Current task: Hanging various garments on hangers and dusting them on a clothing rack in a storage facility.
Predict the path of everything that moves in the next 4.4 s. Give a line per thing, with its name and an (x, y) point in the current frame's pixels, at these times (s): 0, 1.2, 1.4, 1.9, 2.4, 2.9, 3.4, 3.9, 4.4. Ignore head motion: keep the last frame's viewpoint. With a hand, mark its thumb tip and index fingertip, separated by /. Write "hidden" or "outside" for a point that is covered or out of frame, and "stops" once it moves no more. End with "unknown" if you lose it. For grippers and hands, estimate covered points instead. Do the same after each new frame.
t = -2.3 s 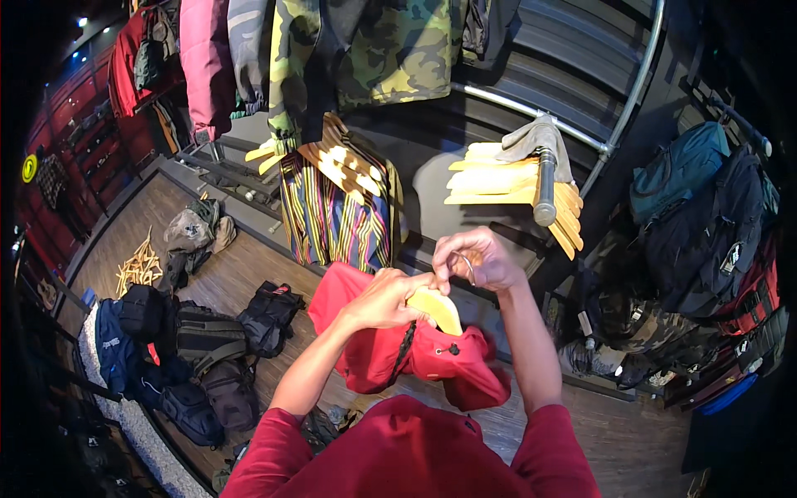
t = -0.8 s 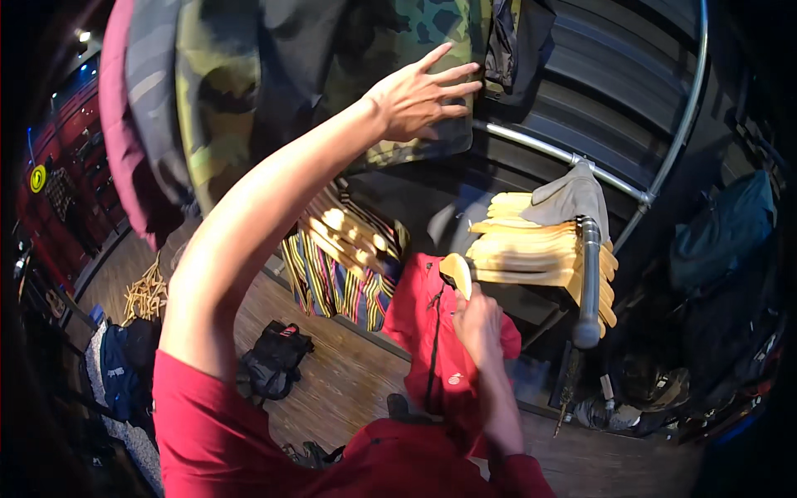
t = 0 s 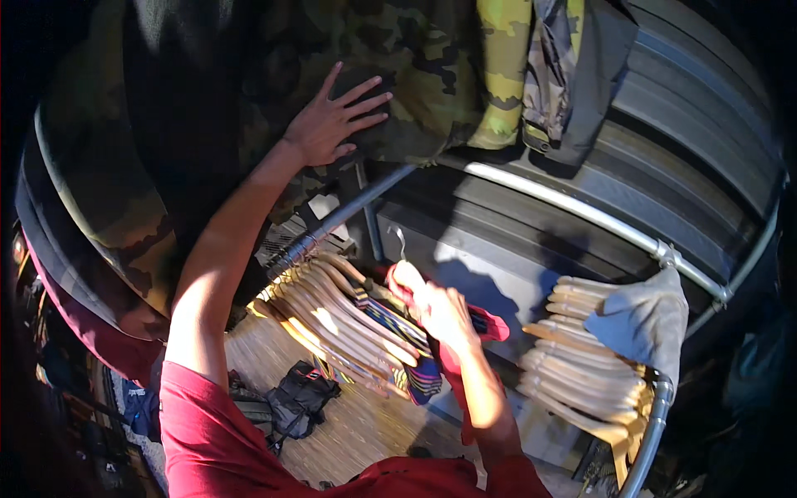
red jacket on a wooden hanger: (458, 330) (416, 284) (410, 284) (413, 341) stops
light wooden hanger: (604, 430) (604, 430) (604, 430) (604, 430) (604, 430) (604, 430) (604, 430) (567, 389) (529, 469)
green camouflage jacket: hidden (352, 61) (318, 74) (343, 296) stops
right hand: (424, 306)/(424, 303) (366, 266)/(369, 266) (361, 272)/(366, 264) (410, 387)/(423, 362) outside outside (598, 495)/(617, 481) (577, 425)/(590, 405) outside/(560, 482)

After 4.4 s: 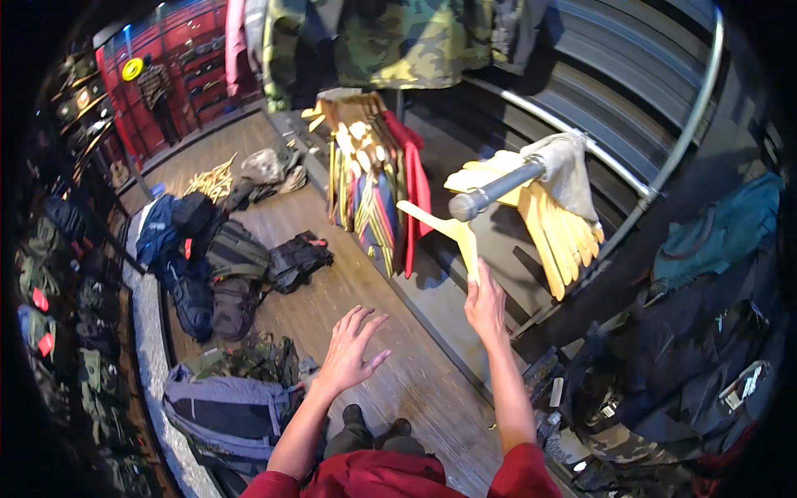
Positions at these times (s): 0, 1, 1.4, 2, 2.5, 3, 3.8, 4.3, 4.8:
gray and black hooded jacket: (230, 413) (230, 413) (230, 413) (222, 412) (213, 407) (212, 411) (196, 347) (270, 315) (252, 271)
left hand: (388, 354)/(383, 317) (228, 447)/(201, 430) (211, 449)/(188, 440) (205, 423)/(194, 421) (187, 425)/(186, 427) (178, 421)/(176, 416) (100, 341)/(99, 333) (196, 366)/(195, 360) (149, 247)/(148, 225)
right hand: (473, 282)/(480, 258) (243, 394)/(231, 377) (207, 403)/(195, 393) (204, 392)/(195, 383) (196, 373)/(194, 370) (192, 369)/(192, 361) (222, 212)/(208, 208) (349, 272)/(339, 272) (321, 147)/(305, 139)

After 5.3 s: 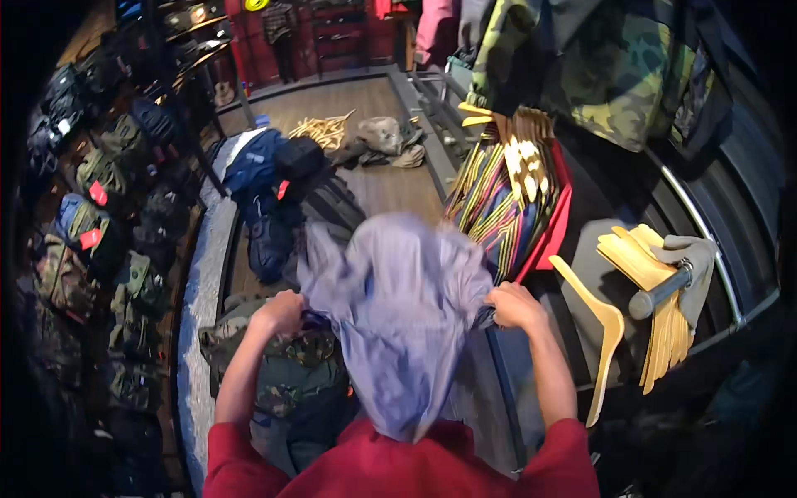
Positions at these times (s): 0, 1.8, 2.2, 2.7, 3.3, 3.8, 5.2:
gray and black hooded jacket: (398, 311) (513, 286) (535, 274) (583, 308) (570, 331) (539, 340) (580, 362)
light wooden hanger: (610, 321) (601, 327) (604, 327) (602, 334) (602, 332) (603, 327) (599, 351)
left hand: (295, 314)/(298, 313) (524, 247)/(524, 239) (537, 232)/(540, 220) (593, 287)/(607, 284) (581, 323)/(591, 301) (584, 323)/(600, 305) (572, 331)/(584, 314)
right hand: (499, 306)/(492, 301) (601, 326)/(606, 318) (602, 323)/(606, 313) (595, 318)/(593, 317) (572, 354)/(577, 369) (509, 367)/(513, 370) (637, 391)/(634, 392)

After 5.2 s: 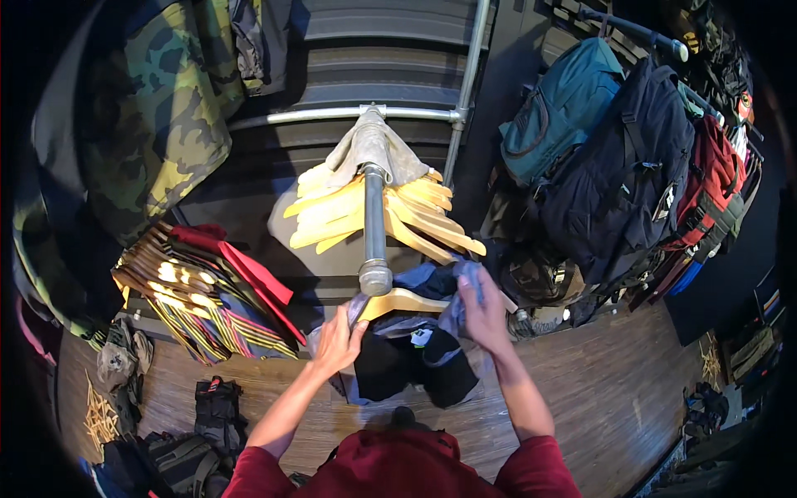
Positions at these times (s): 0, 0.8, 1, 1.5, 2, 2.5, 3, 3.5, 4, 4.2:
gray and black hooded jacket: (405, 349) (371, 348) (366, 350) (373, 359) (371, 362) (365, 345) (383, 344) (381, 365) (386, 351) (382, 341)
light wooden hanger: (398, 300) (366, 305) (363, 305) (370, 311) (369, 307) (372, 298) (386, 299) (377, 301) stops
left hand: (364, 322)/(351, 302) (338, 325)/(329, 314) (334, 336)/(327, 328) (345, 293)/(348, 291) (342, 292)/(332, 296) (333, 292)/(329, 289) (349, 311)/(337, 295) (362, 311)/(350, 294) (346, 293)/(343, 291) (340, 306)/(326, 303)
right hand: (463, 278)/(462, 276) (413, 338)/(421, 327) (411, 346)/(421, 336) (412, 307)/(423, 302) (406, 294)/(399, 282) (419, 293)/(431, 278) (442, 323)/(453, 315) (420, 286)/(418, 283) (418, 295)/(407, 283) (406, 317)/(417, 287)

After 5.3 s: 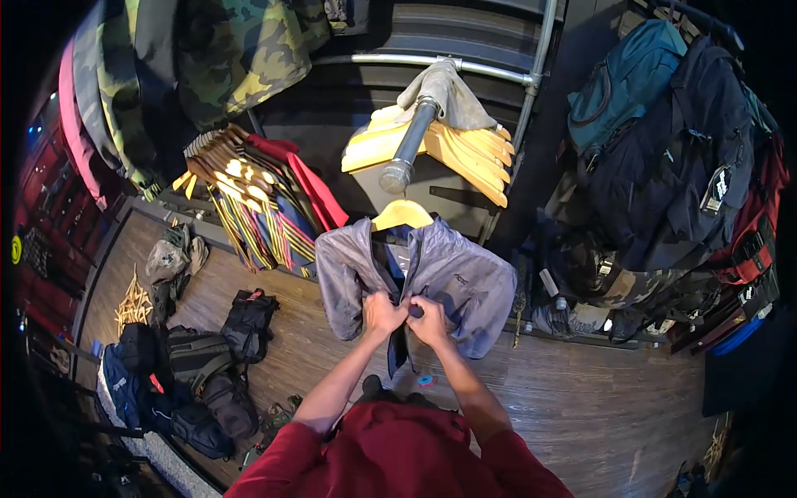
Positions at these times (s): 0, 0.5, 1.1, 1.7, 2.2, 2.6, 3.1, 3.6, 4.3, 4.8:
gray and black hooded jacket: (411, 280) (419, 273) (401, 269) (401, 262) (407, 266) (405, 267) (400, 271) (395, 273) (400, 277) (391, 281)
left hand: (409, 294)/(391, 303) (416, 290)/(405, 292) (409, 294)/(399, 297) (422, 295)/(407, 275) (410, 324)/(410, 313) (412, 310)/(407, 304) (396, 295)/(390, 303) (407, 317)/(431, 296) (413, 330)/(434, 316) (415, 333)/(428, 319)
right hand: (406, 312)/(410, 302) (408, 326)/(421, 328) (407, 343)/(425, 317) (427, 326)/(433, 319) (413, 324)/(419, 291) (408, 328)/(412, 299) (410, 319)/(414, 306) (423, 340)/(420, 336) (448, 337)/(453, 332) (447, 339)/(449, 333)

